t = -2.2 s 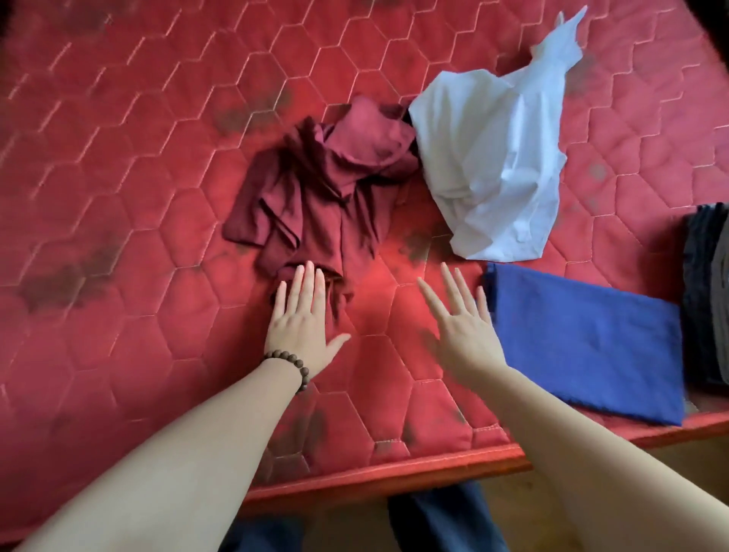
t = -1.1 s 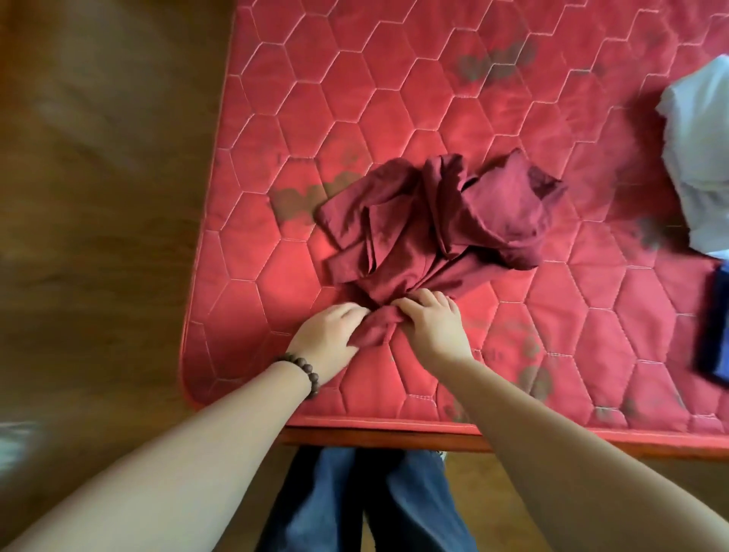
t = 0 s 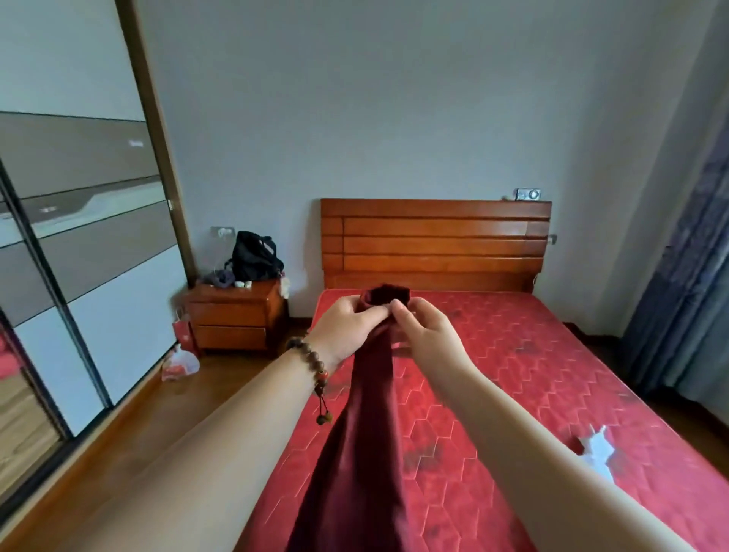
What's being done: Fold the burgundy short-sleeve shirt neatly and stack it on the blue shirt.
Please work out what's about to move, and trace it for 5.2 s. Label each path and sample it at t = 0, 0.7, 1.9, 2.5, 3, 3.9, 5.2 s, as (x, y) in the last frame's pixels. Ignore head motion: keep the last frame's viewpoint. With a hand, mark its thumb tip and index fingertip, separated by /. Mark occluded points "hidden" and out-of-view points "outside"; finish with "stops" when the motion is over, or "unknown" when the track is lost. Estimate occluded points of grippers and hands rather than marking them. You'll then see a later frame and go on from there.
burgundy short-sleeve shirt: (364, 444) (365, 387) (401, 339) (342, 339) (322, 315) (367, 320) (458, 379)
left hand: (396, 304)/(397, 314) (347, 234)/(347, 257) (312, 139)/(321, 155) (286, 160)/(266, 185) (321, 158)/(327, 129) (340, 253)/(327, 265) (325, 403)/(313, 404)
right hand: (393, 302)/(384, 312) (408, 297)/(403, 283) (510, 158)/(509, 171) (381, 159)/(390, 163) (348, 94)/(340, 112) (363, 141)/(361, 127) (507, 235)/(507, 218)

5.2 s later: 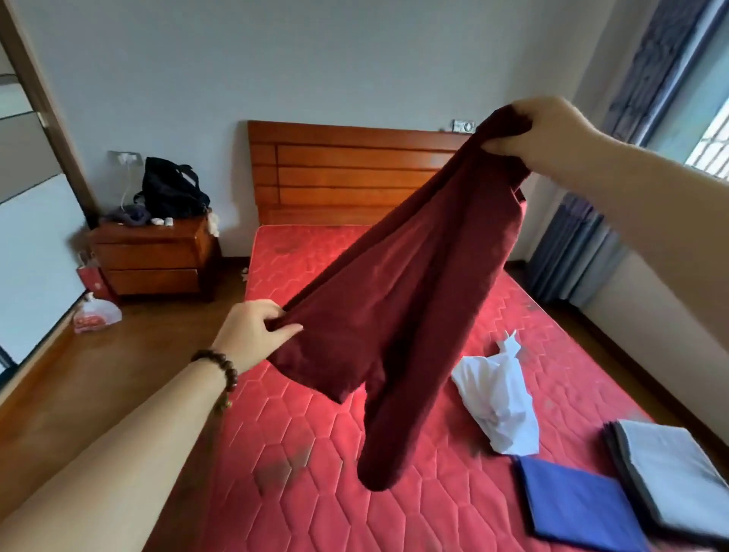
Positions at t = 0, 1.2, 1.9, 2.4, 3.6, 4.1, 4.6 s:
burgundy short-sleeve shirt: (421, 296) (437, 544) (375, 463) (374, 453) (369, 436) (365, 425) (372, 423)
left hand: (298, 327)/(285, 330) (274, 493)/(266, 482) (294, 420)/(295, 424) (311, 412)/(298, 406) (313, 398)/(304, 404) (354, 408)/(341, 392) (353, 408)/(341, 392)
right hand: (482, 149)/(481, 132) (512, 365)/(514, 358) (413, 358)/(416, 358) (380, 375)/(383, 356) (365, 365)/(370, 358) (344, 385)/(342, 372) (364, 375)/(362, 362)

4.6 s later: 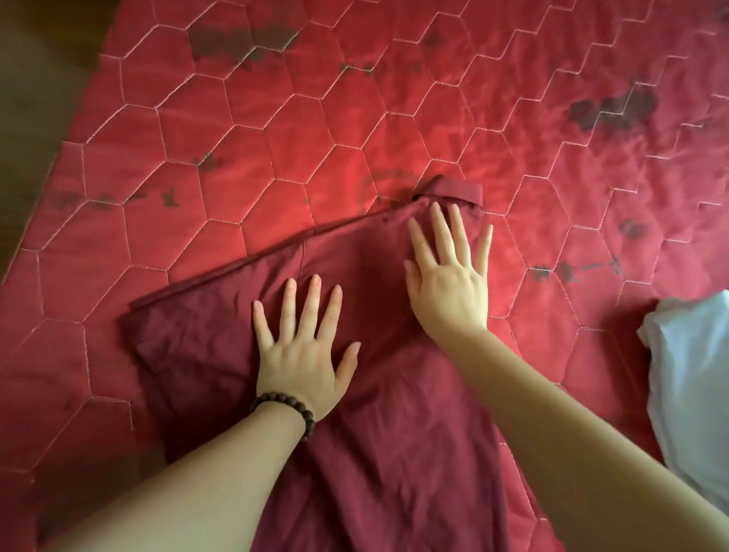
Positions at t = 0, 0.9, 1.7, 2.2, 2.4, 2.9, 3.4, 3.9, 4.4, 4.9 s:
burgundy short-sleeve shirt: (387, 404) (383, 505) (371, 530) outside outside outside outside (352, 530) (363, 477) (386, 490)
left hand: (352, 343)/(333, 290) (370, 412)/(374, 380) (309, 551)/(297, 484) outside outside outside outside (311, 527)/(286, 454) (316, 531)/(293, 451) (313, 533)/(293, 465)
right hand: (405, 264)/(411, 224) (384, 420)/(398, 370) (428, 546)/(436, 492) outside outside outside outside (345, 478)/(339, 426) (191, 322)/(144, 280) (409, 350)/(367, 355)

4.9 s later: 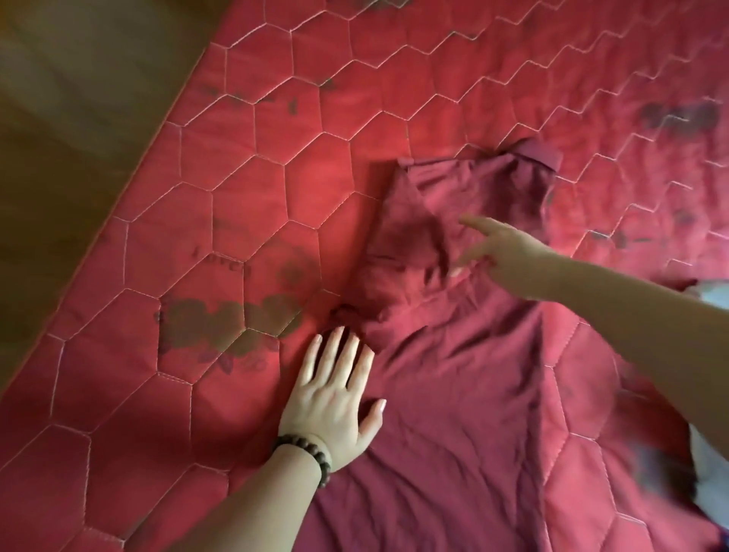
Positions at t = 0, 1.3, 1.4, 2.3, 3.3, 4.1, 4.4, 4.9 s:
burgundy short-sleeve shirt: (450, 376) (451, 370) (450, 363) (460, 345) (432, 419) (434, 431) (469, 388) (431, 426)
left hand: (378, 404)/(363, 351) (402, 353)/(393, 304) (402, 354)/(393, 304) (400, 356)/(391, 304) (386, 504)/(389, 443) outside (370, 416)/(366, 419) (297, 521)/(292, 540)
right hand: (489, 264)/(448, 265) (391, 286)/(376, 246) (411, 250)/(412, 210) (473, 215)/(485, 178) (422, 492)/(436, 437) outside (532, 467)/(530, 481) outside

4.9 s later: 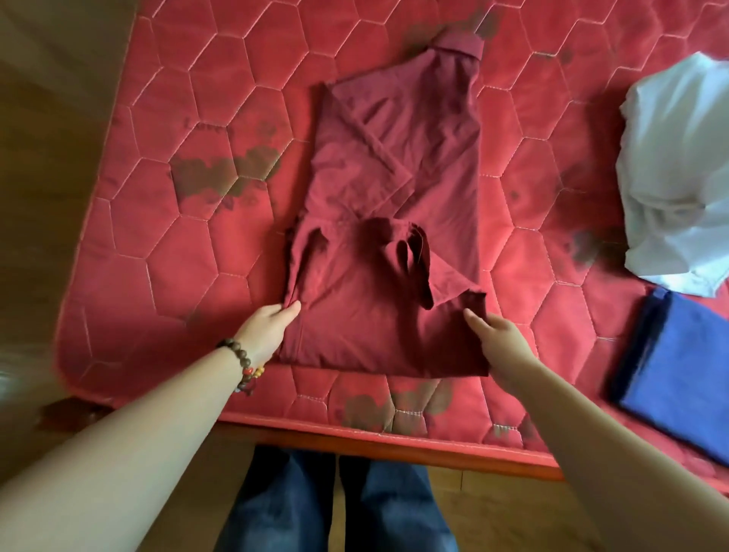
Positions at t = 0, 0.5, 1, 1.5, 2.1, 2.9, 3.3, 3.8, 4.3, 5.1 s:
burgundy short-sleeve shirt: (393, 228) (389, 251) (393, 245) (382, 221) (385, 188) (383, 195) (381, 184) (384, 186) (382, 189) (372, 228)
left hand: (300, 300)/(301, 319) (299, 284)/(286, 300) (299, 258)/(282, 285) (312, 146)/(306, 161) (299, 66)/(293, 92) (374, 147)/(371, 115) (337, 143)/(316, 106) (328, 211)/(317, 172) (349, 278)/(342, 235) (427, 257)/(475, 204)
right hand: (461, 313)/(456, 327) (472, 266)/(479, 295) (474, 272)/(470, 261) (454, 169)/(454, 173) (474, 92)/(471, 97) (384, 135)/(385, 102) (439, 132)/(461, 103) (437, 213)/(447, 181) (419, 263)/(426, 228) (441, 272)/(484, 250)

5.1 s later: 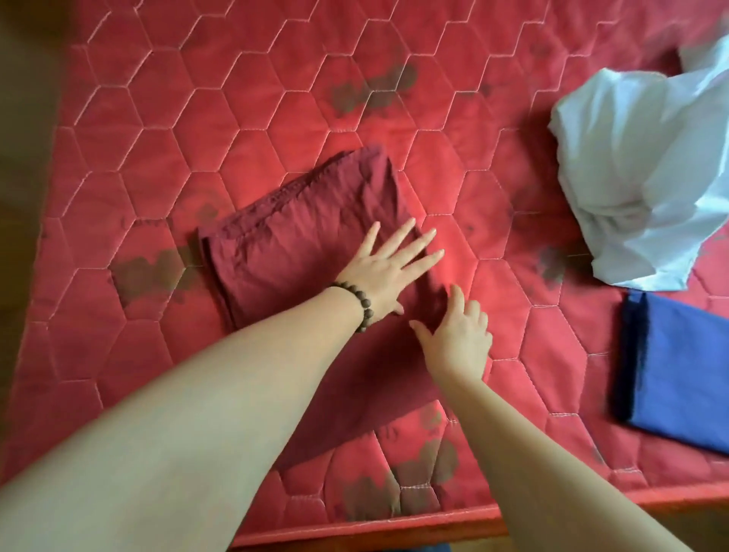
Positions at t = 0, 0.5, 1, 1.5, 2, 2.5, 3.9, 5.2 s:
burgundy short-sleeve shirt: (336, 290) (349, 332) (392, 273) (408, 150) (358, 275) (329, 316) (359, 306) (361, 307)
left hand: (398, 308)/(434, 248) (375, 270)/(380, 268) (346, 194)/(350, 186) (289, 162)/(319, 144) (228, 311)/(243, 314) (235, 361)/(194, 314) (272, 213)/(281, 188) (274, 356)/(297, 324)
right hand: (416, 320)/(454, 289) (439, 312)/(452, 312) (498, 230)/(515, 222) (505, 204)/(534, 188) (398, 381)/(401, 360) (344, 317)/(353, 282) (420, 234)/(422, 198) (433, 348)/(414, 314)

